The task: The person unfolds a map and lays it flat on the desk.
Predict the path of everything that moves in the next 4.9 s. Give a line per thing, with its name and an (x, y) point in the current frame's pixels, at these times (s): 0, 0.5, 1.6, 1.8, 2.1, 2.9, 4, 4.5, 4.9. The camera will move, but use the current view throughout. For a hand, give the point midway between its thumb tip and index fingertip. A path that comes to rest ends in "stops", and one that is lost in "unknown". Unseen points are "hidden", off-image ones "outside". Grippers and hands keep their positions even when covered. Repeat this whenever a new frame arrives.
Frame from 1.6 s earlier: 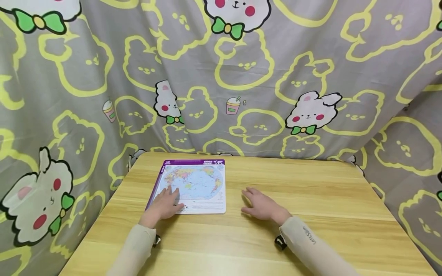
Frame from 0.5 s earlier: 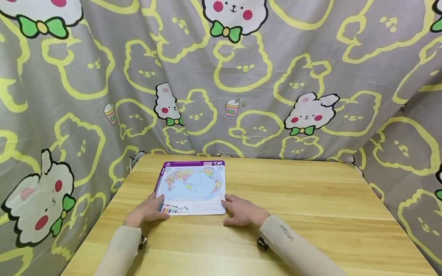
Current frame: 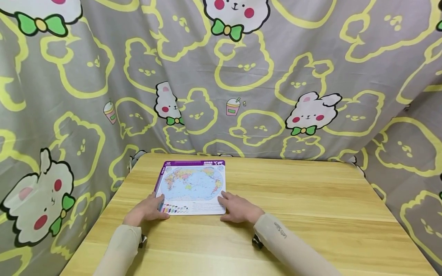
folding world map with purple border: (189, 186) (190, 186) (193, 187) (193, 188) (194, 188) (194, 188) (196, 189) stops
left hand: (166, 208) (166, 208) (168, 210) (169, 210) (169, 210) (169, 210) (171, 211) stops

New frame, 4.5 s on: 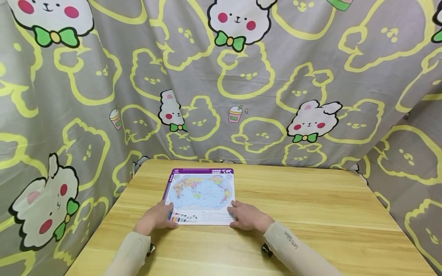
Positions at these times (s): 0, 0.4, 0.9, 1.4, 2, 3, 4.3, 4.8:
folding world map with purple border: (199, 195) (200, 196) (201, 196) (201, 195) (204, 196) (209, 197) (219, 198) (225, 199)
left hand: (174, 217) (175, 218) (176, 218) (176, 218) (178, 219) (184, 220) (195, 222) (201, 222)
right hand: (229, 219) (230, 219) (231, 219) (231, 219) (234, 219) (241, 222) (253, 222) (259, 223)

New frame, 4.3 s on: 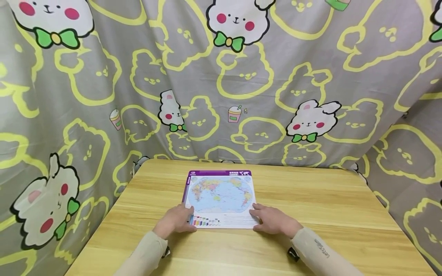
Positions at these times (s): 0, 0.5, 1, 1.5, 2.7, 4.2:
folding world map with purple border: (219, 198) (224, 198) (233, 198) stops
left hand: (194, 222) (200, 222) (209, 221) (212, 221) (212, 221) (222, 235)
right hand: (252, 221) (258, 222) (268, 222) unknown

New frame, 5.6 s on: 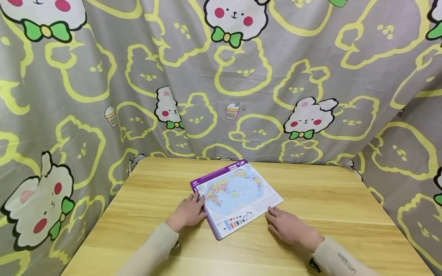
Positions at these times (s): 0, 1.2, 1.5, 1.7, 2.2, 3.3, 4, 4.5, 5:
left hand: (206, 207) (200, 199) (201, 200) (201, 201) (202, 209) (203, 215) (203, 216) (204, 219) (205, 220)
right hand: (269, 222) (246, 239) (248, 237) (250, 235) (255, 233) (259, 226) stops

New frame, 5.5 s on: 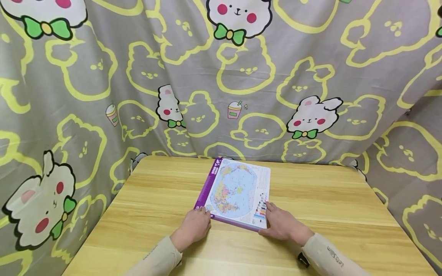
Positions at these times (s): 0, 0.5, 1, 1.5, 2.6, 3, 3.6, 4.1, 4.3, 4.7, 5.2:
left hand: (208, 222) (210, 224) (211, 225) (212, 226) (215, 228) (215, 230) (215, 230) (211, 229) (209, 229) (205, 229) (204, 227)
right hand: (263, 222) (264, 219) (265, 217) (265, 215) (266, 210) (266, 209) (267, 214) (270, 223) (260, 220) (232, 216) (214, 219)

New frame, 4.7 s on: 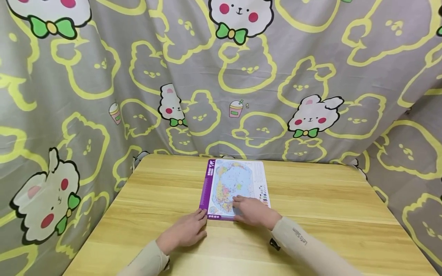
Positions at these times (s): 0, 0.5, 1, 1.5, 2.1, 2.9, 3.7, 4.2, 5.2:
right hand: (233, 214) (216, 216) (214, 217) (214, 216) (217, 205) (231, 190) (260, 178) (276, 176) (296, 175)

